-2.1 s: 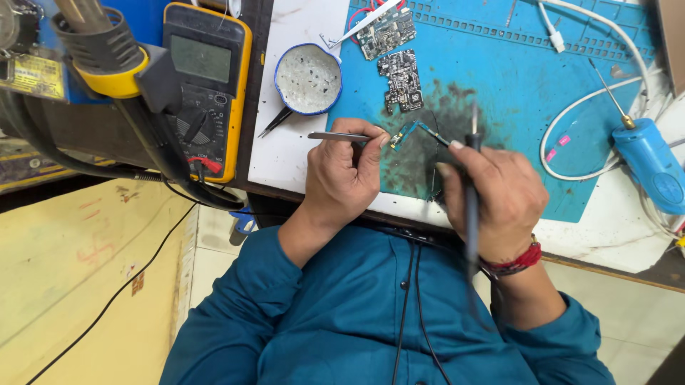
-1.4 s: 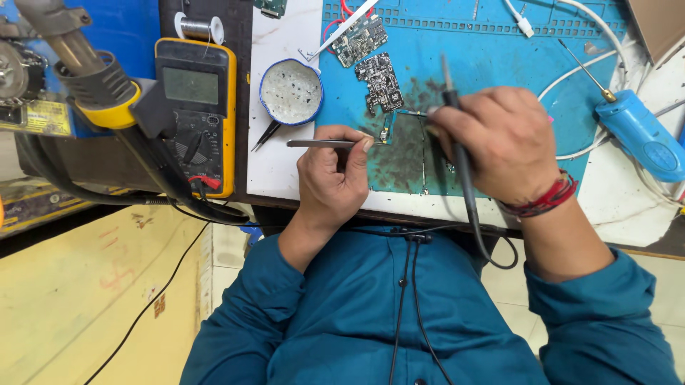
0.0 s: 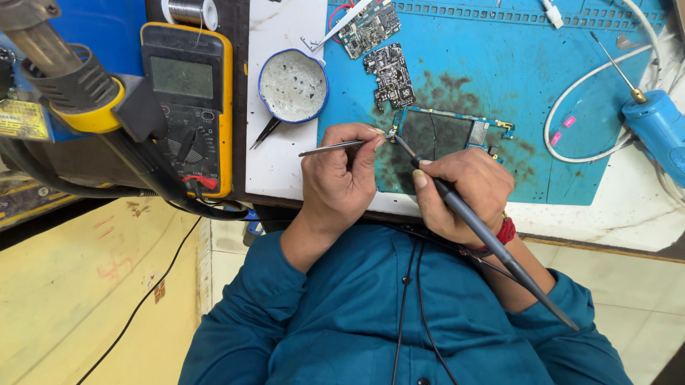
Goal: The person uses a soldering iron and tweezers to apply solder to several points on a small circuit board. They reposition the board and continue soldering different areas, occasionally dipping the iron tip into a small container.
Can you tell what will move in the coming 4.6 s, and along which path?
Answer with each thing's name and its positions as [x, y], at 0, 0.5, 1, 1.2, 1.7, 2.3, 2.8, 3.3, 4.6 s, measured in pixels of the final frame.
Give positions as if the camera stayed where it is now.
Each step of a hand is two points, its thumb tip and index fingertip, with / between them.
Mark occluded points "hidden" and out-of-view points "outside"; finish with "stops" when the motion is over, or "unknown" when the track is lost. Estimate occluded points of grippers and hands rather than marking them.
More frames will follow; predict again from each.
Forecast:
grey soldering iron: [469, 216] [504, 298] [517, 324] [522, 328] [551, 325] [602, 324] [581, 339] [583, 349] [579, 155]
silver tweezers: [340, 145] [393, 233] [409, 261] [415, 264] [440, 259] hidden hidden hidden [468, 264]
left hand: [380, 134]/[370, 130] [425, 223]/[417, 219] [442, 256]/[434, 252] [448, 257]/[441, 256] [469, 258]/[462, 256] outside outside outside [493, 260]/[484, 250]
right hand: [423, 168]/[433, 166] [460, 250]/[470, 250] [475, 279]/[486, 282] [483, 282]/[493, 285] [507, 281]/[520, 285] [549, 279]/[565, 286] [537, 293]/[550, 298] [536, 307]/[549, 311] [520, 150]/[522, 157]

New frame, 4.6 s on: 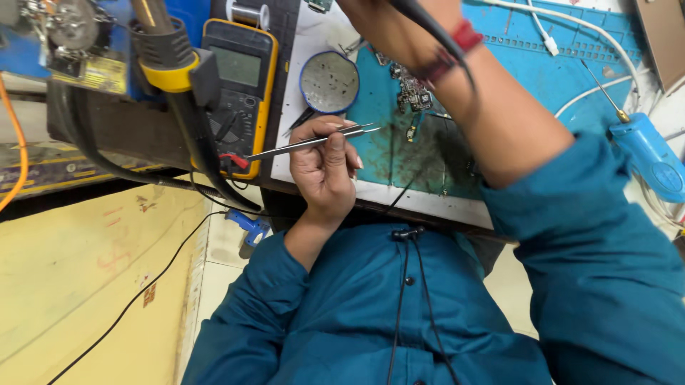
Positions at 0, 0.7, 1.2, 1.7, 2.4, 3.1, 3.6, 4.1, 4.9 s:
grey soldering iron: [415, 13] hidden hidden outside [528, 134] [511, 140] [511, 133] [506, 129] [536, 108]
silver tweezers: [312, 141] [351, 119] [368, 103] [378, 85] [394, 63] [382, 67] [381, 61] [376, 59] [381, 64]
left hand: [338, 137]/[332, 128] [376, 112]/[369, 105] [389, 101]/[384, 92] [410, 82]/[405, 72] [430, 56]/[424, 52] [419, 58]/[413, 52] [418, 53]/[412, 46] [412, 51]/[406, 45] [417, 55]/[412, 49]

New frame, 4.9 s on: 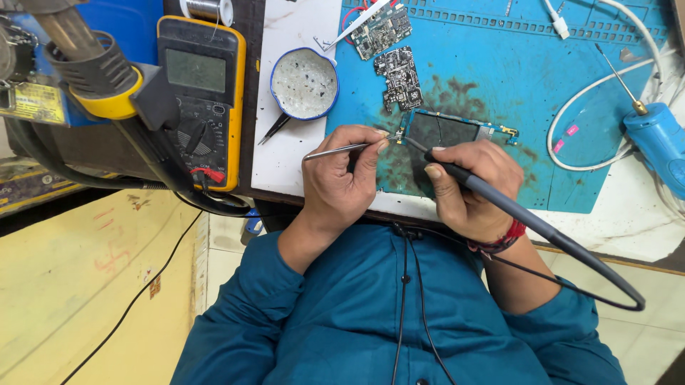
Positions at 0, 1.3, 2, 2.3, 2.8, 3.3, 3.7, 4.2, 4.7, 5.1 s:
grey soldering iron: [497, 198] [495, 189] [499, 181] [497, 172] [496, 153] [495, 145] [495, 140] stops
silver tweezers: [346, 149] [344, 140] [346, 132] [346, 122] [342, 104] [339, 95] [341, 87] stops
left hand: [382, 139]/[375, 134] [380, 132]/[374, 126] [381, 122]/[375, 116] [382, 114]/[376, 108] [379, 95]/[372, 89] [376, 86]/[370, 80] [379, 77]/[372, 71] stops
right hand: [425, 164]/[442, 156] [422, 155]/[438, 148] [424, 146]/[439, 138] [424, 138]/[441, 130] [422, 120]/[438, 111] [419, 111]/[435, 101] [421, 105]/[437, 93] stops

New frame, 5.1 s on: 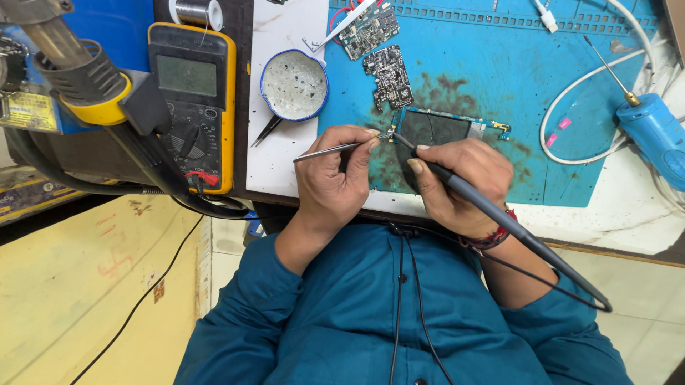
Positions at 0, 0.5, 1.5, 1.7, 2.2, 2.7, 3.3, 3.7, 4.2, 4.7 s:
grey soldering iron: [478, 198] [475, 199] [460, 163] [461, 157] [467, 145] [476, 100] [481, 102] [480, 107] [484, 100] [486, 95]
silver tweezers: [337, 148] [336, 147] [306, 132] [305, 129] [305, 122] [307, 122] [309, 118] [315, 116] [320, 109] hidden
left hand: [372, 138]/[366, 133] [371, 137]/[364, 132] [341, 121]/[334, 115] [340, 116]/[333, 111] [341, 111]/[334, 106] [342, 109]/[335, 104] [346, 106]/[339, 101] [351, 105]/[344, 99] [356, 97]/[349, 92] unknown
right hand: [412, 160]/[426, 153] [408, 160]/[422, 153] [389, 135]/[401, 127] [390, 130]/[401, 122] [394, 122]/[405, 113] [400, 104]/[408, 96] [406, 98]/[413, 92] [405, 100]/[414, 93] [409, 94]/[417, 87] [410, 87]/[418, 82]

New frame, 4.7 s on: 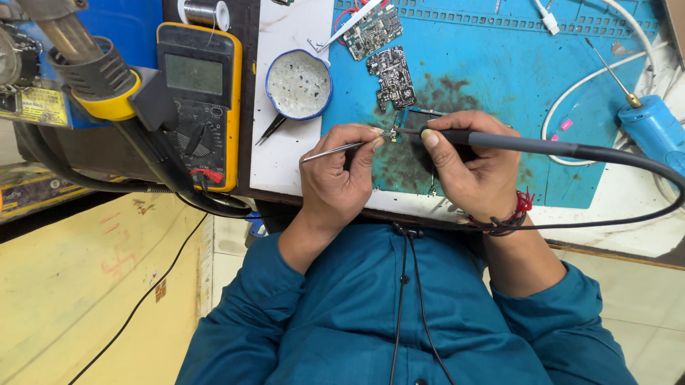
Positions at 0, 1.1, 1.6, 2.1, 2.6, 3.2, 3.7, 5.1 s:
grey soldering iron: [501, 142] [502, 139] [501, 136] [507, 134] [499, 134] [502, 133] [503, 132] [471, 168]
silver tweezers: hidden [345, 143] [345, 141] [343, 140] [341, 138] [340, 137] hidden [325, 125]
right hand: [428, 131]/[436, 126] [430, 127]/[437, 122] [429, 126]/[436, 119] [431, 123]/[437, 118] [425, 124]/[433, 119] [431, 120]/[438, 118] [430, 120]/[437, 117] [401, 135]/[415, 127]

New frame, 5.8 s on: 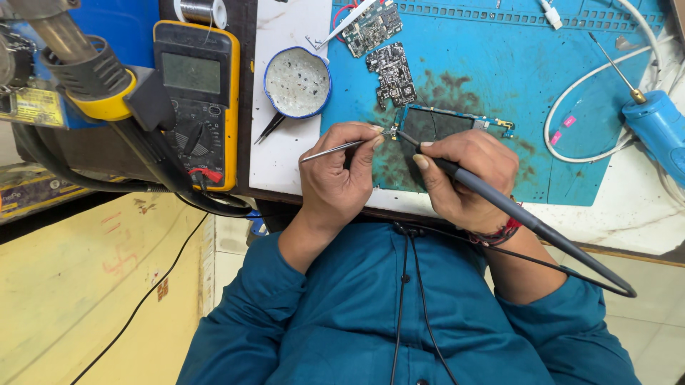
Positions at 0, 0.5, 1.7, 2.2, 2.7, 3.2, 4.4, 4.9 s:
silver tweezers: [342, 147] [348, 147] [346, 146] [348, 147] [349, 146] [349, 143] [351, 140] [357, 144]
left hand: [377, 135]/[370, 131] [382, 136]/[376, 131] [381, 135]/[375, 130] [382, 134]/[376, 129] [384, 134]/[377, 129] [384, 132]/[377, 127] [385, 128]/[379, 123] [391, 133]/[385, 128]
right hand: [415, 157]/[430, 149] [420, 157]/[435, 150] [419, 158]/[432, 151] [421, 159]/[434, 152] [422, 158]/[435, 151] [422, 155]/[435, 150] [424, 151]/[437, 144] [429, 155]/[443, 150]

